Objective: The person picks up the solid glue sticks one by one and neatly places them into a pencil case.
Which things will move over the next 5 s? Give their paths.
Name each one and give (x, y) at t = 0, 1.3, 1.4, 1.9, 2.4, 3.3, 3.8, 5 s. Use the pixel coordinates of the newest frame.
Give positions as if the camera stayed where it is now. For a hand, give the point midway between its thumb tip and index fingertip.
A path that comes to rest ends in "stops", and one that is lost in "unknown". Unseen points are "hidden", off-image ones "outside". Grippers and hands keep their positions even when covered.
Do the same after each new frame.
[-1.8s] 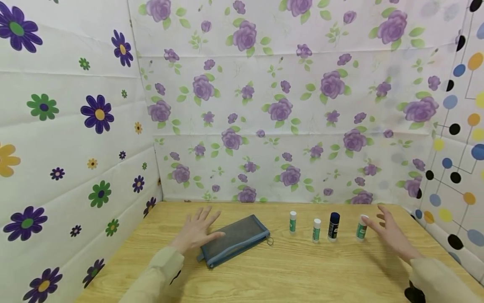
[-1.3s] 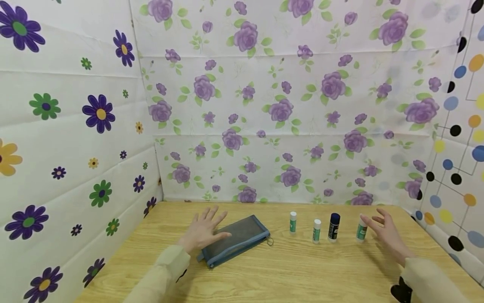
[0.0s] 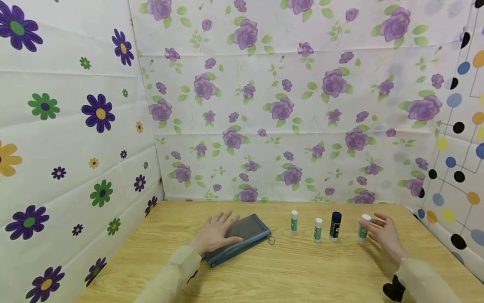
green glue stick with white cap: (364, 227) (364, 227) (363, 227) (365, 228) (366, 227) (370, 221) (367, 216) (345, 203)
left hand: (237, 225) (241, 232) (241, 232) (240, 233) (238, 236) (237, 236) (237, 235) (235, 232)
right hand: (364, 215) (357, 218) (357, 218) (357, 217) (361, 217) (365, 212) (363, 207) (341, 194)

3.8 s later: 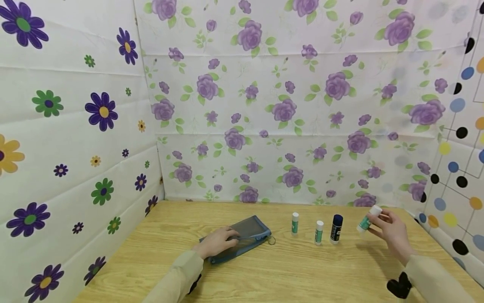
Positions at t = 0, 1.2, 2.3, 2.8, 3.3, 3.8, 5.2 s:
green glue stick with white cap: (368, 219) (347, 206) (311, 204) (298, 208) (283, 214) (272, 219) (256, 236)
right hand: (364, 210) (343, 197) (308, 196) (296, 199) (281, 203) (271, 209) (256, 227)

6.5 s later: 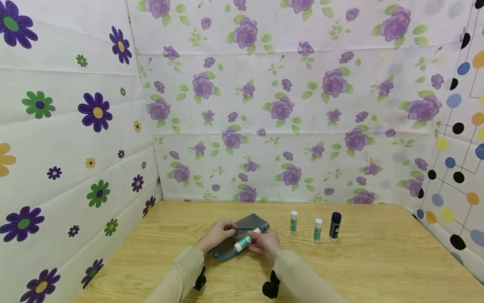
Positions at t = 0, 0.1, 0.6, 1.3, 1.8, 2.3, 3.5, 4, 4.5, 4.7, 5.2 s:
right hand: (249, 230) (249, 230) (248, 228) (248, 230) (245, 232) (246, 232) (264, 222) (274, 217) (288, 211) (296, 207) (317, 198)

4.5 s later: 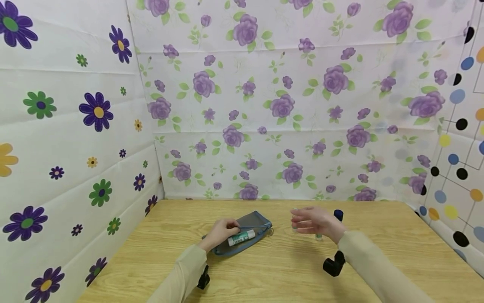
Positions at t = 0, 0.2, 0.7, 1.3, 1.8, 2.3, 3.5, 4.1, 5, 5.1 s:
right hand: (290, 209) (297, 205) (318, 196) (336, 195) (341, 196) (341, 205) (332, 214) (335, 213) (340, 205) (341, 204)

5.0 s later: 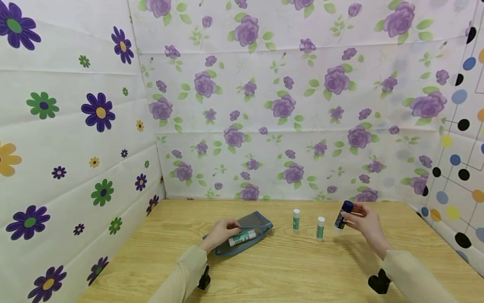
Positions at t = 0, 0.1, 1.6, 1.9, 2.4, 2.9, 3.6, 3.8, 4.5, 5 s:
dark blue glue stick: (343, 215) (343, 215) (312, 216) (303, 219) (291, 222) (278, 229) (261, 234) (259, 235) (253, 239) (249, 240)
right hand: (341, 206) (342, 205) (310, 204) (301, 207) (289, 211) (279, 217) (265, 224) (260, 226) (254, 230) (252, 231)

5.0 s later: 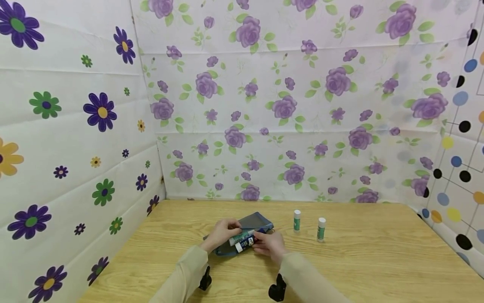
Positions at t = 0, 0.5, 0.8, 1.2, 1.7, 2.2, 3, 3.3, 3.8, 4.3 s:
right hand: (253, 231) (251, 232) (251, 234) (251, 233) (250, 232) (256, 227) (266, 218) (270, 216) (280, 211) (290, 207)

